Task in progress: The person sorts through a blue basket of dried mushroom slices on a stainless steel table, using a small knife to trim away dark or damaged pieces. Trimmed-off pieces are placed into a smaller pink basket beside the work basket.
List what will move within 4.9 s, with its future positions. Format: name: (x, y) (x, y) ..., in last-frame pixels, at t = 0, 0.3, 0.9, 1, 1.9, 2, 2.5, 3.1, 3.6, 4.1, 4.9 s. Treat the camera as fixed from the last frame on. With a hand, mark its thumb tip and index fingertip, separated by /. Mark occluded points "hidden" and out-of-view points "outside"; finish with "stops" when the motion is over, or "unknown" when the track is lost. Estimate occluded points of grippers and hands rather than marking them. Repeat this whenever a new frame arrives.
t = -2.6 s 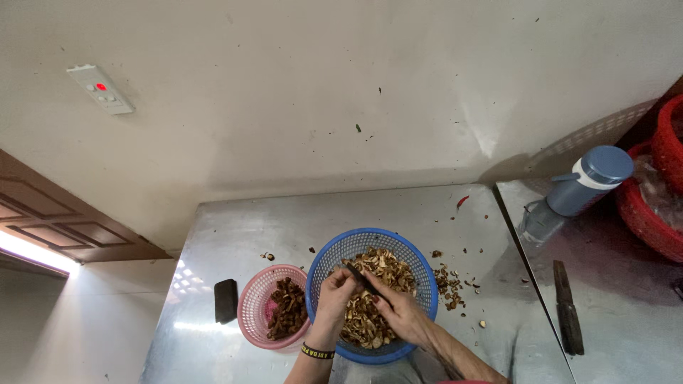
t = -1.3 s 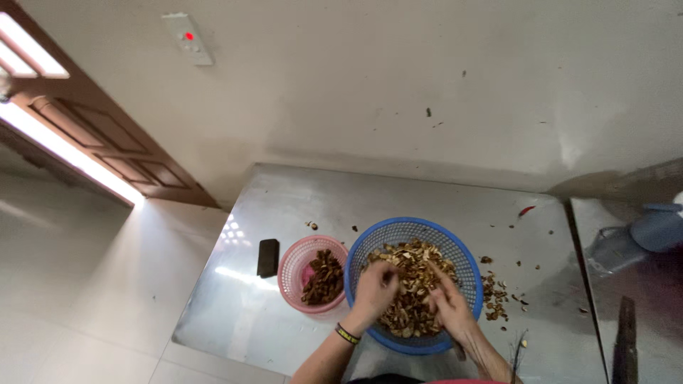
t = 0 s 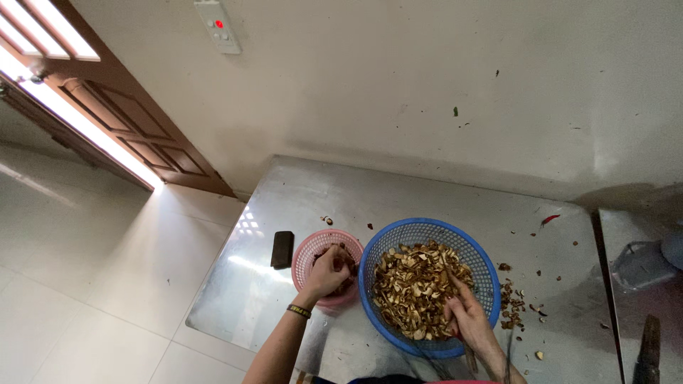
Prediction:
dark-bladed knife: (457, 297) (437, 300) (456, 306) (457, 306) (486, 323) (494, 326) (515, 346) (497, 331) (434, 297) (447, 281) (423, 287)
brown mushroom piece: (341, 259) (383, 266) (428, 280) (431, 280) (452, 310) (459, 317) (453, 289) (442, 280) (416, 276) (406, 272) (409, 275)
left hand: (351, 264)/(349, 253) (379, 269)/(388, 262) (440, 282)/(449, 285) (444, 283)/(451, 289) (464, 294)/(464, 299) (469, 300)/(469, 303) (457, 296)/(463, 286) (438, 278)/(447, 273) (427, 280)/(431, 279) (410, 274)/(415, 274) (416, 280)/(421, 277)
right hand: (451, 293)/(450, 271) (431, 305)/(430, 275) (458, 322)/(460, 283) (461, 325)/(460, 284) (484, 336)/(489, 306) (492, 341)/(497, 312) (518, 343)/(518, 315) (487, 325)/(499, 300) (434, 311)/(434, 279) (447, 291)/(445, 261) (431, 299)/(424, 276)

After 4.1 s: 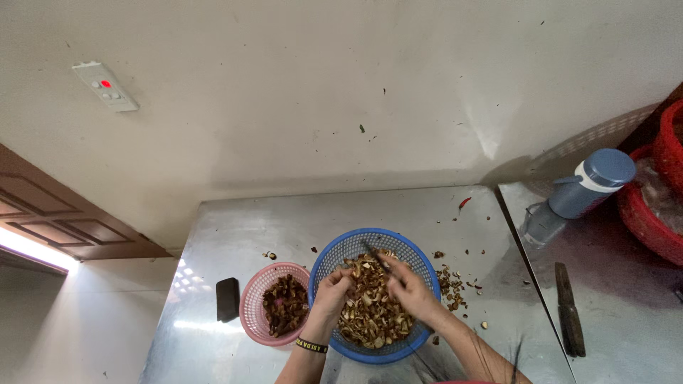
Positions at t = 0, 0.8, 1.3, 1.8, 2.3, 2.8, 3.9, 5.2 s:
dark-bladed knife: (386, 269) (369, 281) (375, 286) (378, 287) (392, 272) (407, 270) (379, 284) (411, 287)
left hand: (353, 273)/(357, 271) (360, 276)/(364, 272) (361, 272)/(367, 273) (367, 279)/(373, 277) (363, 278)/(368, 272) (361, 272)/(365, 267) (370, 272)/(373, 273) (356, 278)/(356, 275)
right hand: (388, 278)/(380, 251) (378, 290)/(367, 271) (379, 298)/(368, 267) (381, 296)/(373, 274) (397, 281)/(389, 260) (406, 274)/(400, 251) (384, 293)/(375, 266) (408, 277)/(399, 258)

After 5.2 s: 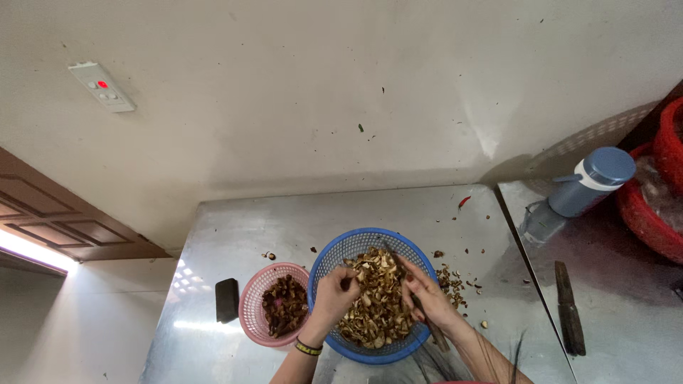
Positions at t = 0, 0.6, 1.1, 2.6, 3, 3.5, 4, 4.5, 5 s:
dark-bladed knife: (411, 288) (402, 291) (389, 274) (411, 285) (380, 292) (384, 288) (399, 289) (383, 295) (404, 288)
brown mushroom piece: (348, 281) (366, 274) (363, 275) (356, 281) (362, 277) (360, 280) (359, 283) stops
left hand: (356, 280)/(355, 276) (370, 277)/(373, 270) (371, 274)/(373, 276) (368, 281)/(369, 282) (367, 278)/(372, 279) (372, 280)/(375, 279) (368, 285)/(365, 286) (372, 285)/(373, 283) (366, 281)/(366, 282)
right hand: (408, 279)/(399, 259) (406, 282)/(385, 271) (392, 288)/(387, 262) (401, 277)/(392, 259) (393, 307)/(379, 277) (385, 298)/(378, 274) (405, 279)/(390, 271) (392, 309)/(381, 281) (404, 294)/(398, 264)

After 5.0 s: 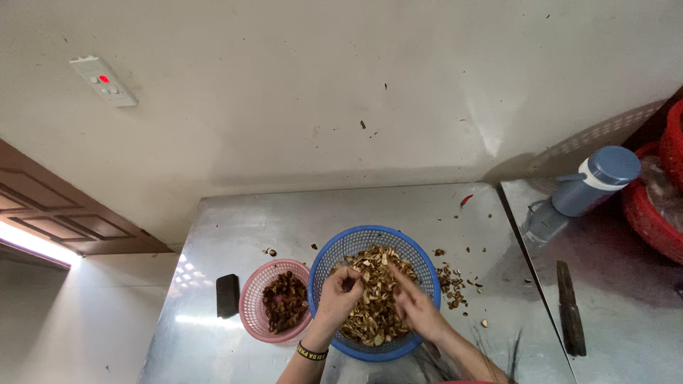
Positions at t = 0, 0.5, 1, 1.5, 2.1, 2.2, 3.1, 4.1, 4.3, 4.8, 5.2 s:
dark-bladed knife: (400, 288) (374, 288) (397, 284) (396, 277) (385, 285) (379, 287) (374, 285) (377, 283) (374, 275) (374, 283) (408, 273)
brown mushroom piece: hidden hidden hidden hidden (302, 275) (325, 275) (357, 271) (359, 272) (359, 270) (355, 275) (349, 273)
left hand: (362, 281)/(361, 281) (363, 285)/(360, 284) (372, 286)/(369, 283) (313, 276)/(309, 267) (305, 276)/(308, 269) (324, 277)/(327, 270) (362, 271)/(366, 267) (366, 270)/(368, 269) (365, 269)/(366, 270) (363, 271)/(364, 273) (357, 271)/(357, 271)
right hand: (400, 294)/(394, 263) (380, 300)/(372, 273) (394, 281)/(386, 261) (391, 275)/(385, 255) (388, 282)/(371, 268) (386, 284)/(367, 271) (379, 298)/(372, 266) (378, 295)/(376, 265) (379, 289)/(374, 263) (377, 296)/(373, 265) (402, 269)/(397, 247)

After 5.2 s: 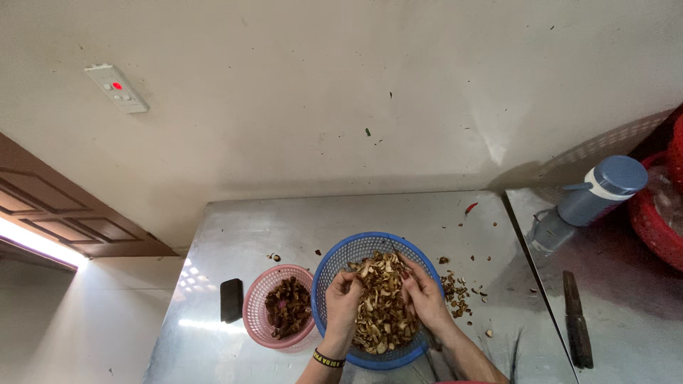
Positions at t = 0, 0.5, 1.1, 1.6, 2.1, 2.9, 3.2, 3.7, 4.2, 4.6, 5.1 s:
dark-bladed knife: (411, 281) (379, 286) (378, 292) (395, 285) (403, 284) (411, 287) (406, 293) (404, 290) (396, 291) (364, 299) (372, 286)
brown mushroom piece: hidden hidden hidden hidden hidden hidden hidden hidden (288, 289) (345, 277) (357, 276)
left hand: (359, 278)/(359, 278) (372, 284)/(370, 286) (366, 280)/(369, 282) (357, 276)/(359, 277) (362, 281)/(364, 282) (359, 280)/(360, 280) (364, 279)/(365, 276) (292, 285)/(287, 283) (297, 290)/(298, 286) (348, 272)/(357, 270) (362, 278)/(366, 274)
right hand: (405, 277)/(401, 254) (383, 300)/(380, 275) (380, 302)/(377, 274) (396, 294)/(390, 261) (398, 284)/(391, 262) (406, 277)/(399, 260) (405, 290)/(397, 270) (402, 288)/(393, 268) (392, 295)/(383, 271) (371, 313)/(362, 279) (381, 298)/(371, 271)

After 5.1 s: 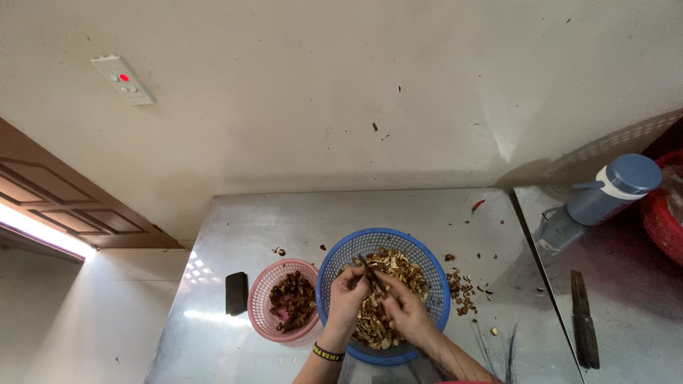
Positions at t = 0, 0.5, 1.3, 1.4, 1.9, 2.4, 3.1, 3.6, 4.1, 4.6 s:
dark-bladed knife: (378, 284) (377, 288) (397, 300) (391, 292) (409, 284) (385, 286) (392, 286) (384, 286) (382, 289) (409, 285)
left hand: (367, 276)/(372, 272) (367, 275)/(370, 271) (368, 275)/(371, 271) (370, 274)/(373, 270) (362, 271)/(366, 264) (372, 281)/(362, 259) (369, 283)/(345, 249) (373, 283)/(349, 249) (372, 282)/(345, 248) (368, 281)/(340, 249)
right hand: (386, 297)/(377, 269) (383, 306)/(378, 271) (392, 287)/(380, 269) (392, 290)/(383, 270) (413, 281)/(400, 264) (388, 298)/(384, 268) (394, 292)/(388, 267) (387, 300)/(385, 272) (392, 307)/(388, 278) (407, 289)/(403, 264)

